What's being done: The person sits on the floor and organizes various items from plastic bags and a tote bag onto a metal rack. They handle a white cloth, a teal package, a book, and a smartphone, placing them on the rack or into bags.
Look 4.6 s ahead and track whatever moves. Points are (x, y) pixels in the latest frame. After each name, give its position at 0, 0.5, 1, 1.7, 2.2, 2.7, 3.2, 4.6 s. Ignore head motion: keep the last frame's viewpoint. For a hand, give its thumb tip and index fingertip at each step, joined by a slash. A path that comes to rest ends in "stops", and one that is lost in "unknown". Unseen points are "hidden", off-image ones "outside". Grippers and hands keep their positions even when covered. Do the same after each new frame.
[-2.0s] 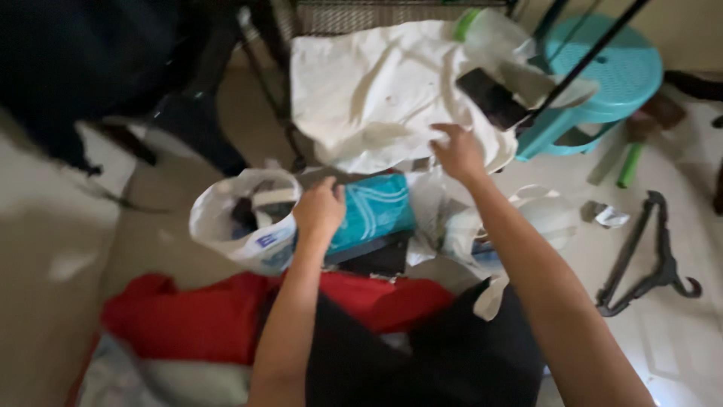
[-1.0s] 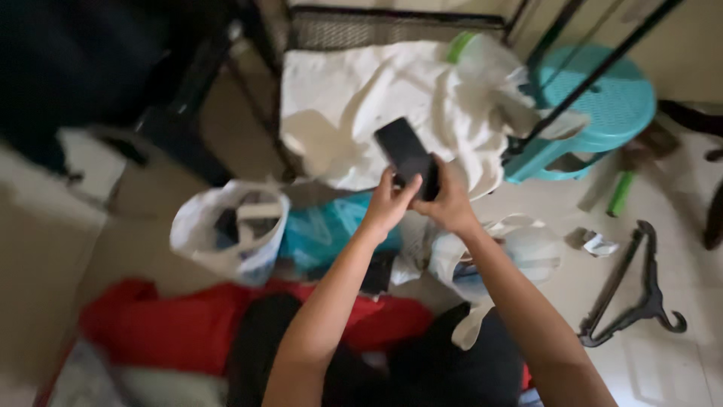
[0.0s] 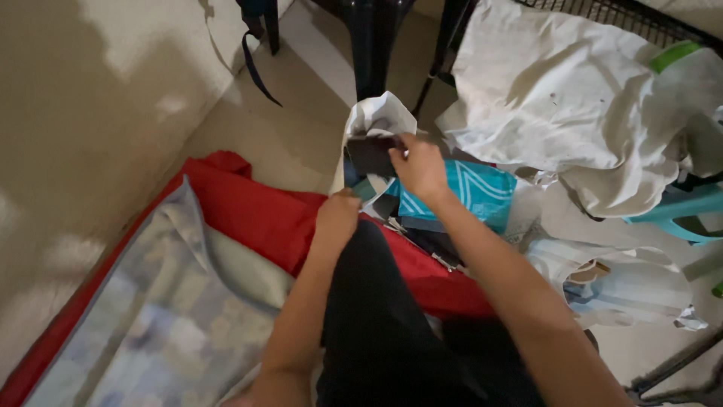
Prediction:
clear bottle with green lid: (689, 85) (689, 85) (689, 85) (676, 95) (637, 100) (406, 133) (374, 165) (358, 156)
large white cloth: (571, 102) (571, 102) (571, 102) (571, 102) (571, 102) (571, 102) (571, 102) (630, 124)
left hand: (354, 206)/(356, 207) (356, 217)/(362, 218) (473, 198)/(475, 186) (586, 174)/(584, 155) (605, 158)/(611, 127) (418, 136)/(400, 89) (377, 155)/(365, 130) (605, 184)/(606, 169)
right hand: (392, 150)/(398, 141) (353, 201)/(347, 195) (507, 148)/(505, 134) (665, 117)/(717, 88) (610, 130)/(671, 112) (409, 178)/(429, 135) (405, 194)/(407, 172) (637, 169)/(630, 159)

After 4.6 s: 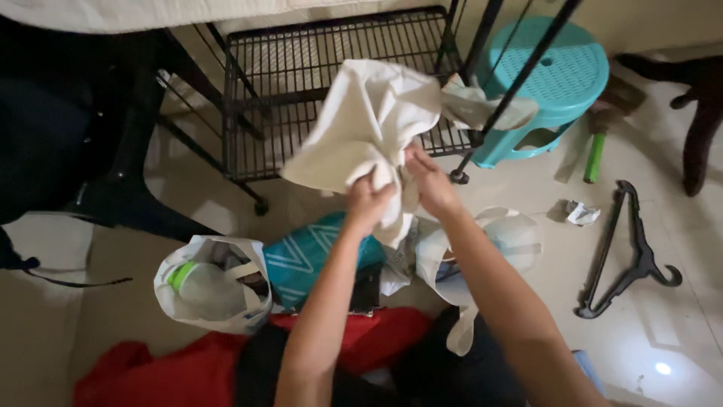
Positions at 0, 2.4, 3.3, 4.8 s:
large white cloth: (367, 136) (520, 137) (322, 263) (351, 225)
small off-white rag: (486, 107) hidden (465, 107) (346, 144)
left hand: (395, 184)/(390, 169) (475, 132)/(477, 120) (297, 242)/(289, 234) (235, 174)/(228, 182)

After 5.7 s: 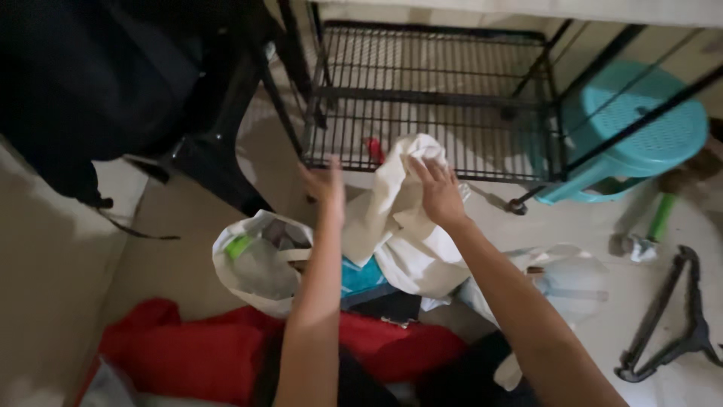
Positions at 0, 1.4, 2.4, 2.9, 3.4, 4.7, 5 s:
large white cloth: (412, 235) (453, 242) (464, 92) (442, 125) (461, 128) (451, 156) (443, 178)
small off-white rag: (420, 153) hidden (483, 235) stops
left hand: (344, 163)/(309, 160) (346, 181)/(352, 170) (329, 147)/(326, 117) (332, 165)/(322, 141) (354, 178)/(362, 158) (361, 53)/(352, 36) (392, 89)/(380, 70)
right hand: (429, 186)/(414, 159) (590, 223)/(588, 205) (598, 181)/(590, 157) (518, 200)/(526, 177) (586, 173)/(595, 180) (557, 71)/(565, 62) (507, 115)/(521, 102)

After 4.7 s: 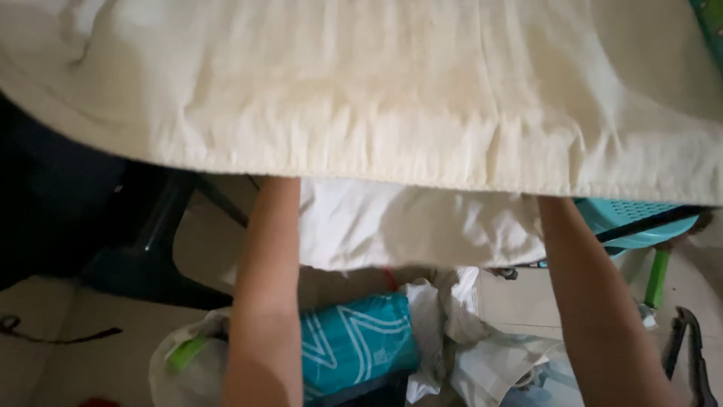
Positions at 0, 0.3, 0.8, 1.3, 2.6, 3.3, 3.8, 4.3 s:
large white cloth: (418, 220) (414, 244) (425, 227) (424, 209) hidden (413, 236) (408, 275) (408, 275)
teal plastic bag package: (356, 343) (356, 343) (356, 343) (356, 343) (356, 343) (356, 343) (356, 343) (348, 357)
left hand: (306, 121)/(294, 105) (344, 158)/(328, 138) (369, 182)/(349, 155) (337, 221)/(322, 202) (327, 124)/(304, 89) (337, 197)/(315, 169) (345, 266)/(327, 237) (335, 385)/(295, 362)
right hand: (514, 126)/(521, 114) (470, 172)/(482, 155) (465, 183)/(485, 160) (490, 235)/(490, 218) (504, 193)/(516, 171) (482, 207)/(500, 180) (483, 282)/(495, 247) outside/(463, 394)

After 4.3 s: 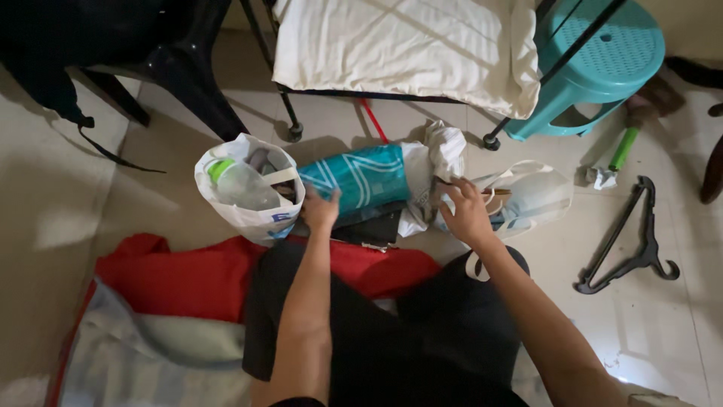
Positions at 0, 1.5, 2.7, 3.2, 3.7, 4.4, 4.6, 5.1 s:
teal plastic bag package: (356, 183) (399, 160) (382, 176) (381, 162) (380, 156) (384, 195) stops
left hand: (345, 196)/(315, 179) (304, 136)/(331, 141) (411, 153)/(403, 139) (387, 128)/(386, 118) (374, 113)/(374, 102) (369, 177)/(373, 144) (375, 173)/(380, 151) (379, 180)/(383, 167)
right hand: (443, 205)/(442, 188) (446, 170)/(446, 155) (417, 131)/(416, 118) (417, 118)/(418, 86) (404, 115)/(399, 82) (418, 222)/(419, 193) (408, 241)/(404, 224) (409, 239)/(404, 226)

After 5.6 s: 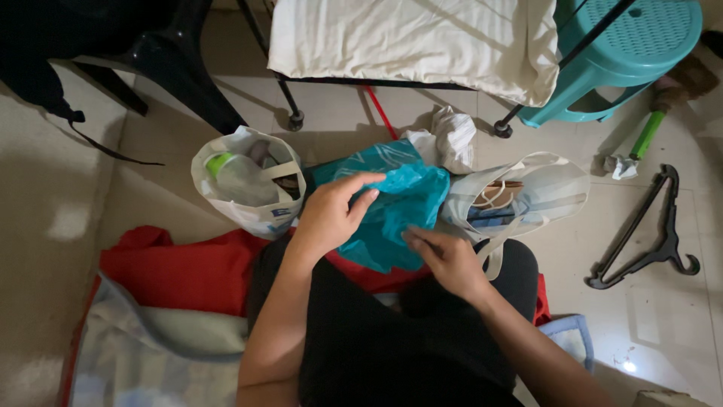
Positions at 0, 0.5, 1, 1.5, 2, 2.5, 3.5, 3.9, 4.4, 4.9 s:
teal plastic bag package: (386, 203) (383, 203) (379, 218) (392, 169) (384, 139) (362, 166) (373, 198) (372, 189) (368, 186) (364, 195)
left hand: (378, 192)/(382, 175) (388, 206)/(395, 187) (354, 236)/(358, 200) (331, 206)/(332, 187) (328, 119)/(326, 133) (311, 174)/(312, 176) (328, 178)/(319, 177) (325, 168)/(320, 167) (341, 174)/(305, 174) (364, 222)/(359, 213)
right hand: (415, 244)/(409, 230) (409, 251)/(407, 228) (446, 226)/(442, 219) (475, 176)/(468, 168) (435, 153)/(429, 149) (413, 171)/(413, 168) (413, 165)/(428, 161) (406, 165)/(422, 161) (406, 228)/(393, 222) (380, 258)/(372, 249)

